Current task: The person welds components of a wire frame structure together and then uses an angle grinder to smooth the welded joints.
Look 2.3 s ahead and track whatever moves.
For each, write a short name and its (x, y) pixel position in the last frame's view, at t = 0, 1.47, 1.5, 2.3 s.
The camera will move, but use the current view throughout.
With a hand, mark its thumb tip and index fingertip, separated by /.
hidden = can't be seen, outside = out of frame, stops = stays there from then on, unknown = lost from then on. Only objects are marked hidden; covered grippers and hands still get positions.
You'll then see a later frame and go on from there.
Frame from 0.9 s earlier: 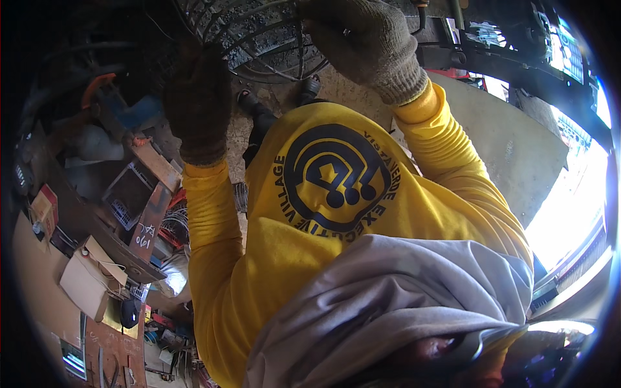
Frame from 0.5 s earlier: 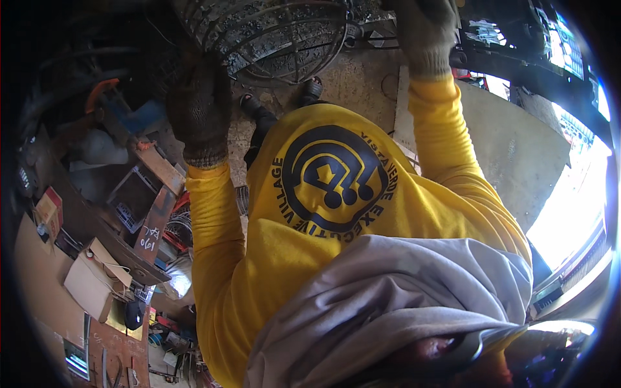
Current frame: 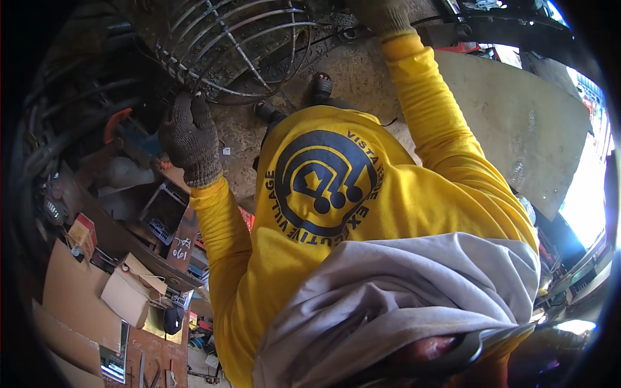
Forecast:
left hand: (201, 93)/(191, 89) (189, 103)/(179, 98) (190, 104)/(180, 99) (202, 102)/(192, 94)
right hand: outside (311, 42)/(310, 32) (311, 43)/(311, 32) (324, 36)/(323, 27)

